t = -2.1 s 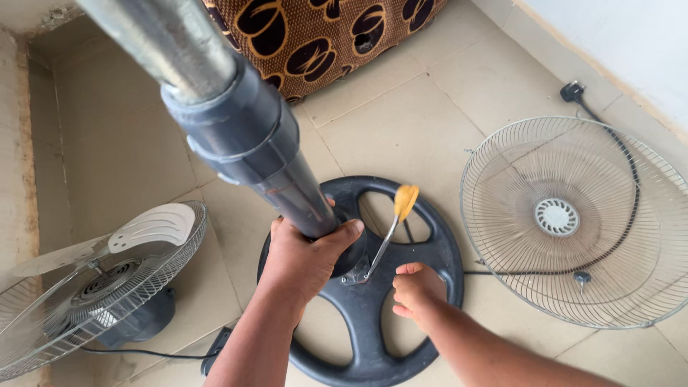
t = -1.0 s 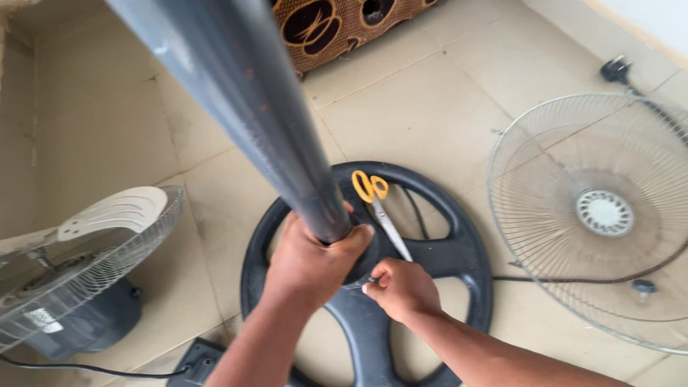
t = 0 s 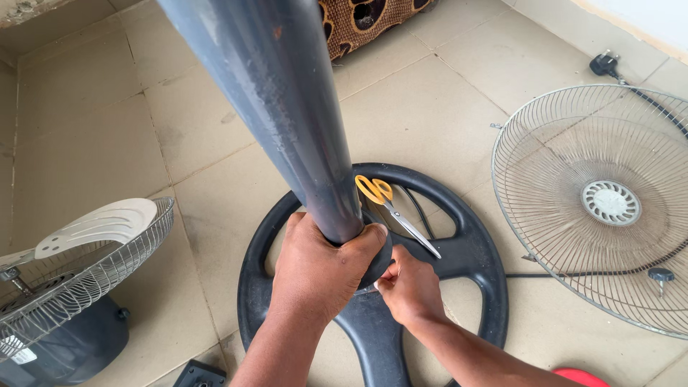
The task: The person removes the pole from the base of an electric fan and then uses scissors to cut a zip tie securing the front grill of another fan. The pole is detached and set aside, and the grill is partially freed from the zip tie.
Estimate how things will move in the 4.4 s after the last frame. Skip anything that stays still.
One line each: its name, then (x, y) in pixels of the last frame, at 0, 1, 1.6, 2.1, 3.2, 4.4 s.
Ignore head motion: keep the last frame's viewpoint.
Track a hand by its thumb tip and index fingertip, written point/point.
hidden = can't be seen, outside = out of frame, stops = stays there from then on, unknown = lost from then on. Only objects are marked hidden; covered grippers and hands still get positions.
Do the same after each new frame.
grey fan pole: (296, 134) (285, 120) (287, 115) (325, 119) (317, 107) (324, 123)
left hand: (381, 229)/(365, 239) (379, 224)/(364, 239) (370, 208)/(342, 209) (367, 207)/(325, 189) (367, 198)/(322, 177) (368, 215)/(332, 182)
right hand: (379, 281)/(388, 271) (384, 282)/(393, 270) (374, 274)/(387, 262) (376, 272)/(379, 250) (378, 275)/(377, 252) (373, 279)/(367, 246)

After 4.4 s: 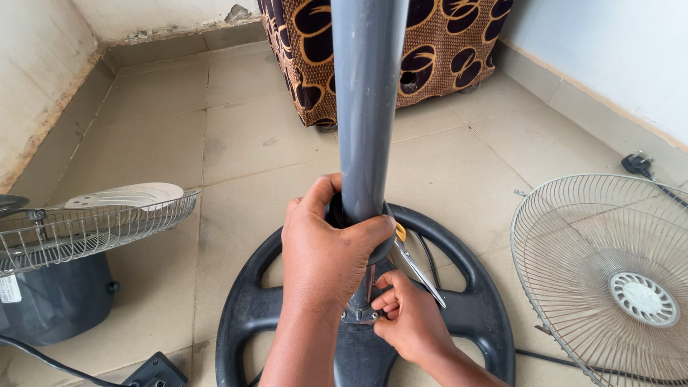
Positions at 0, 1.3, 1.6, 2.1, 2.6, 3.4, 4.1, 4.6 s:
grey fan pole: (364, 124) (359, 118) (355, 120) (356, 119) (352, 123) (355, 128) (371, 97) (362, 110)
left hand: (388, 224)/(358, 186) (385, 221)/(355, 187) (383, 215)/(354, 189) (381, 220)/(355, 187) (379, 219)/(353, 187) (378, 212)/(352, 177) (392, 201)/(354, 164) (381, 212)/(359, 183)
right hand: (375, 320)/(375, 283) (376, 314)/(375, 285) (368, 320)/(380, 299) (369, 317)/(378, 297) (370, 320)/(373, 302) (410, 272)/(415, 267) (381, 288)/(387, 274) (377, 281)/(376, 276)

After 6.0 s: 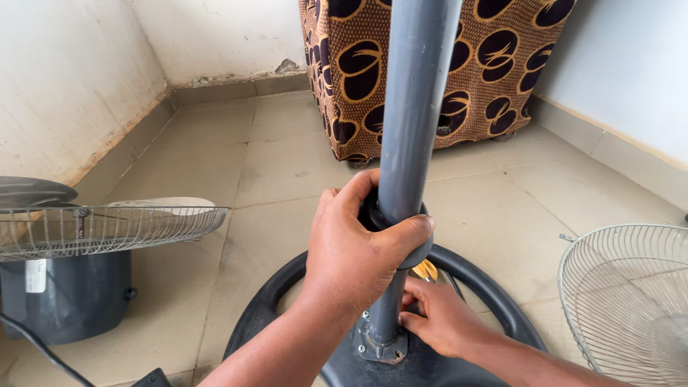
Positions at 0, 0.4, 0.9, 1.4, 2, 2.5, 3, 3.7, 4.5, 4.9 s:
grey fan pole: (410, 129) (407, 134) (411, 134) (407, 133) (398, 131) (371, 121) (429, 121) (430, 113) stops
round black fan base: (382, 353) (382, 353) (382, 353) (382, 353) (382, 353) (390, 356) (402, 339) (405, 327) stops
small silver screw: (361, 348) (361, 348) (361, 348) (361, 348) (361, 348) (361, 348) (409, 345) (411, 340) stops
left hand: (425, 226)/(396, 189) (423, 223)/(395, 186) (427, 227)/(396, 186) (427, 221)/(398, 185) (421, 213)/(394, 196) (419, 174)/(360, 166) (461, 204)/(405, 168) (456, 203)/(417, 169) stops
right hand: (399, 320)/(386, 303) (392, 320)/(391, 313) (394, 322)/(390, 310) (393, 321)/(388, 310) (403, 303)/(402, 295) (388, 328)/(409, 321) (404, 348)/(421, 336) (408, 342)/(416, 334) (421, 338)/(408, 327) (417, 336)/(406, 327)

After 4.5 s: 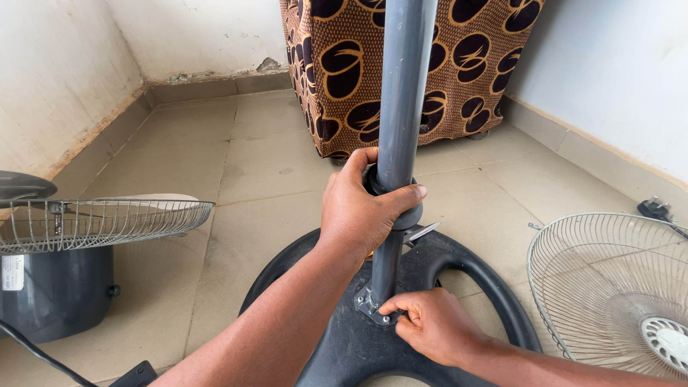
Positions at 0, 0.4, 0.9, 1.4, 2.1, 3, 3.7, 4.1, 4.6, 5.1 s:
grey fan pole: (401, 113) (401, 114) (402, 113) (400, 113) (404, 112) (402, 113) (404, 113) (383, 115) (384, 112) (357, 110)
left hand: (424, 195)/(391, 164) (426, 194)/(393, 165) (425, 194)/(392, 165) (425, 193)/(393, 166) (427, 194)/(390, 164) (425, 192)/(392, 164) (415, 199)/(409, 172) (406, 203)/(396, 170) (411, 192)/(377, 171) (391, 180)/(360, 162)
right hand: (398, 325)/(386, 315) (395, 323)/(385, 315) (395, 327)/(385, 314) (391, 328)/(397, 328) (384, 329)/(397, 322) (388, 331)/(390, 320) (385, 300)/(390, 313) (370, 300)/(378, 316) (358, 308)/(358, 296) (362, 307)/(359, 304)

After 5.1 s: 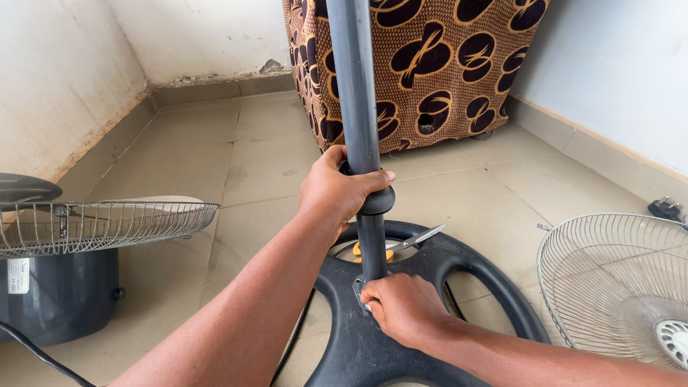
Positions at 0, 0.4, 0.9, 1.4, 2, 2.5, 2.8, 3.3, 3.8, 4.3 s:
right hand: (368, 304)/(365, 301) (367, 308)/(369, 307) (367, 309)/(369, 312) (365, 302)/(377, 310) (370, 308)/(368, 298) (377, 306)/(370, 302) (373, 308)/(380, 301) (369, 303)/(363, 291) (377, 310)/(369, 302) (380, 306)/(369, 303)

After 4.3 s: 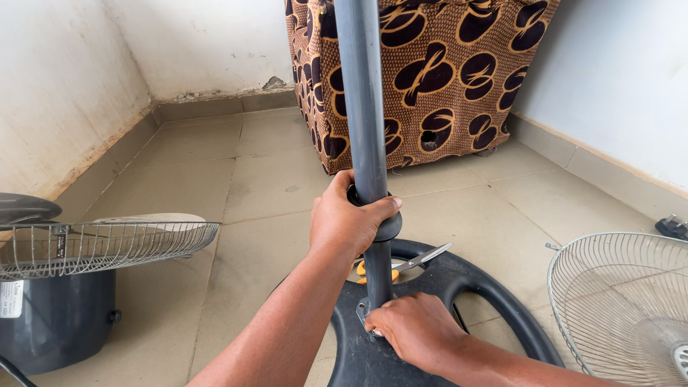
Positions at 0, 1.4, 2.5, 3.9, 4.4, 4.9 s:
grey fan pole: (365, 120) (355, 117) (611, 280) (598, 271) stops
yellow-handled scissors: (405, 266) (405, 266) (405, 266) (405, 266) (390, 260) (386, 274)
left hand: (399, 205)/(370, 185) (391, 196)/(364, 183) (653, 367)/(612, 358) (400, 303)/(372, 279) (405, 326)/(379, 291) (414, 317)/(384, 275)
right hand: (382, 329)/(371, 326) (421, 290)/(411, 299) outside (425, 302)/(427, 296) (409, 268)/(408, 265) (406, 275)/(400, 273)

